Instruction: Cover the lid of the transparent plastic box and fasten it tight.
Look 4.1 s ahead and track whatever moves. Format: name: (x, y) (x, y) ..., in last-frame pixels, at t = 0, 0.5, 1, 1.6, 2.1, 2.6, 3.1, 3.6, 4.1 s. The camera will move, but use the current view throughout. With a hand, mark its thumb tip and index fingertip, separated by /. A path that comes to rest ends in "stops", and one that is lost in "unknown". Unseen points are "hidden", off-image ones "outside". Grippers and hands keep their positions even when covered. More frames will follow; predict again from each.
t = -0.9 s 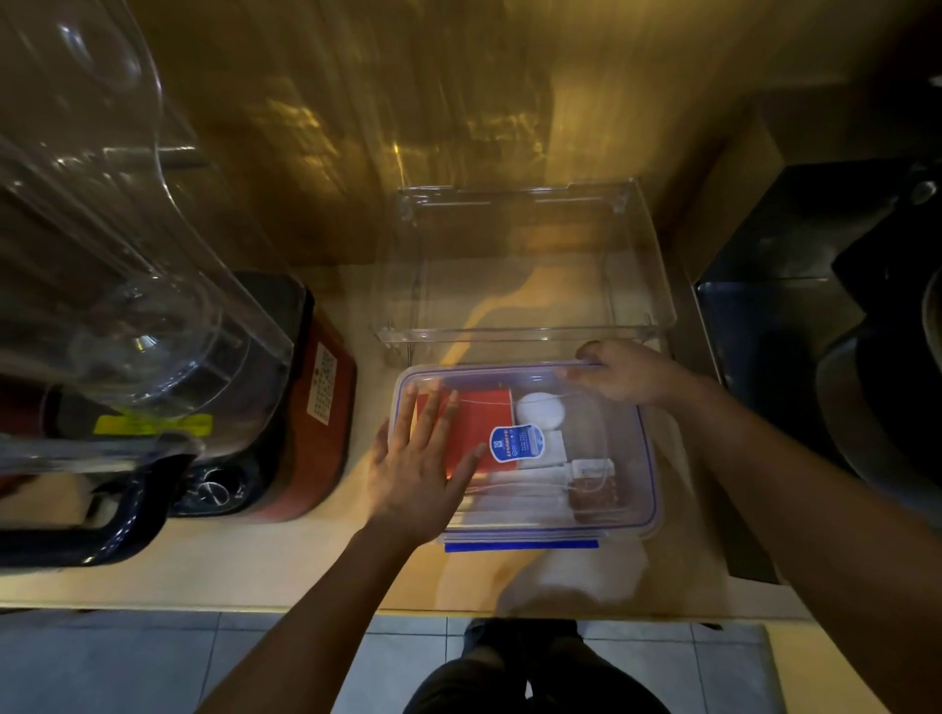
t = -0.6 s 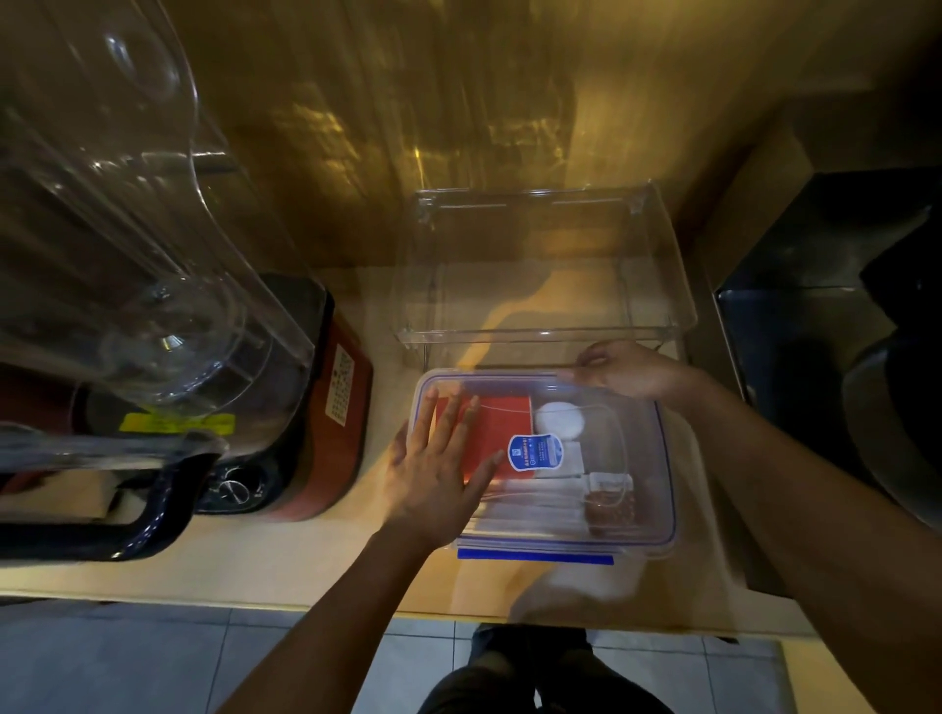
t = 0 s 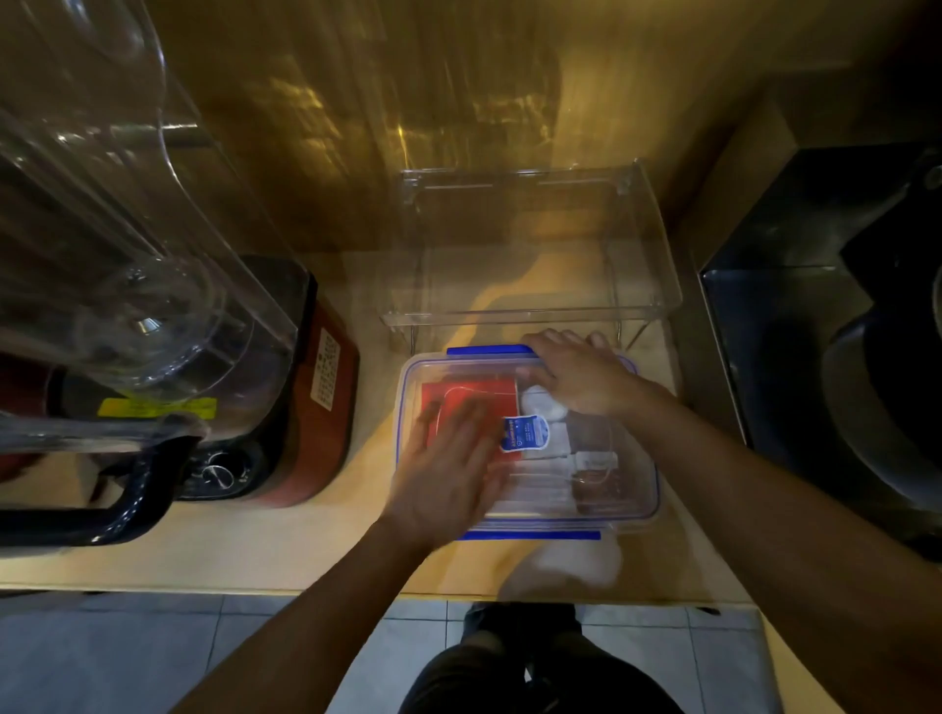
clear plastic box with blue-latched lid: (525, 442) (525, 443) (525, 442) (526, 442) (524, 439) (524, 442) (547, 445) (528, 147) (519, 205)
left hand: (508, 464)/(497, 423) (507, 532)/(553, 480) (527, 544)/(514, 498) (541, 528)/(533, 487) (522, 463)/(513, 437) (430, 427)/(414, 434) (385, 415)/(397, 442) (387, 130)/(360, 101) (414, 193)/(398, 174)
right hand: (515, 363)/(519, 331) (514, 363)/(515, 337) (508, 368)/(513, 344) (505, 361)/(504, 338) (547, 363)/(554, 328) (609, 407)/(620, 407) (682, 388)/(670, 382) (656, 104)/(681, 78) (613, 174)/(629, 141)

